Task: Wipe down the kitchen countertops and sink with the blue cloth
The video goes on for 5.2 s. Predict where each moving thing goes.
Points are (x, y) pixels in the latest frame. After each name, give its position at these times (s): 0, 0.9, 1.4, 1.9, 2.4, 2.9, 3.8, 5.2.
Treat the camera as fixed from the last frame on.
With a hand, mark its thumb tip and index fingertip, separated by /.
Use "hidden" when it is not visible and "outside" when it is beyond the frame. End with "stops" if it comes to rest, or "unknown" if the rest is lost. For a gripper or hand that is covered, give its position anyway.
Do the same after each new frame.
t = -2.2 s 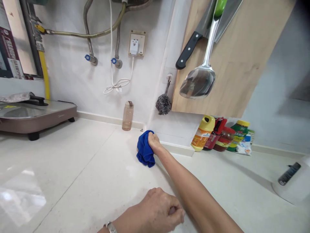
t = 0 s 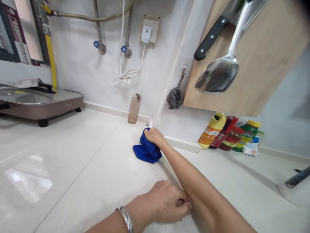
blue cloth: (147, 150) (142, 138) (165, 152) (224, 180) outside (156, 178) (218, 207) (235, 219)
left hand: (185, 208)/(182, 217) (186, 210)/(181, 218) (184, 206)/(180, 215) (165, 180)/(164, 186) (166, 179)/(161, 184) (149, 160)/(146, 159) (204, 152)/(186, 157) outside/(242, 213)
right hand: (145, 131)/(147, 135) (146, 137)/(140, 135) (174, 150)/(166, 147) (234, 186)/(229, 176) outside (153, 186)/(151, 170) (230, 174)/(214, 175) (221, 170)/(211, 165)

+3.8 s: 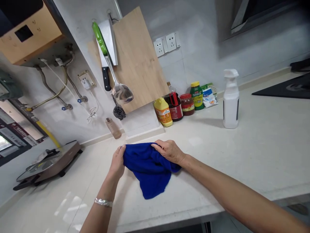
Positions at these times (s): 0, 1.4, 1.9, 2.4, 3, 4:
blue cloth: (151, 166) (176, 166) hidden hidden (141, 147) (150, 153)
left hand: (127, 145)/(128, 150) (188, 173)/(185, 160) unknown
right hand: (153, 146)/(154, 149) (169, 141)/(166, 140) (170, 142)/(167, 140) (154, 165)/(152, 167) (151, 168)/(149, 170) (160, 155)/(158, 157)

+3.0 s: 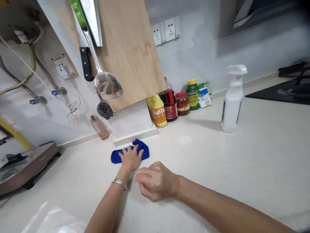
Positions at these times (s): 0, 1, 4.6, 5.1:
blue cloth: (131, 152) (141, 159) outside (49, 190)
left hand: (142, 150)/(137, 145) (140, 162)/(139, 153) outside (65, 173)/(57, 177)
right hand: (141, 185)/(139, 187) (153, 164)/(151, 166) unknown

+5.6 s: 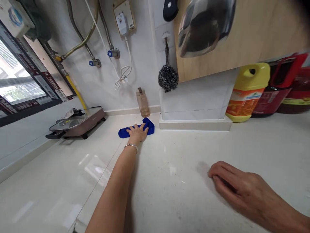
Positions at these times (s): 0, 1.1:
blue cloth: (138, 130) (135, 137)
left hand: (149, 127)/(144, 124) (111, 107)/(118, 114)
right hand: (218, 178)/(212, 180) (231, 178)/(221, 179)

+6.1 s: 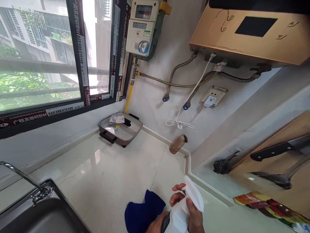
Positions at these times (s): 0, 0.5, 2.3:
white spray bottle: (182, 210) (178, 209) (135, 214)
left hand: outside/(171, 211) outside/(165, 209) outside/(132, 214)
right hand: (187, 197)/(180, 190) (184, 192)/(176, 188) (131, 195)/(126, 193)

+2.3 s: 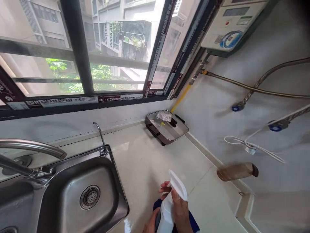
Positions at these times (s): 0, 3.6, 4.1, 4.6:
white spray bottle: (169, 207) hidden outside outside

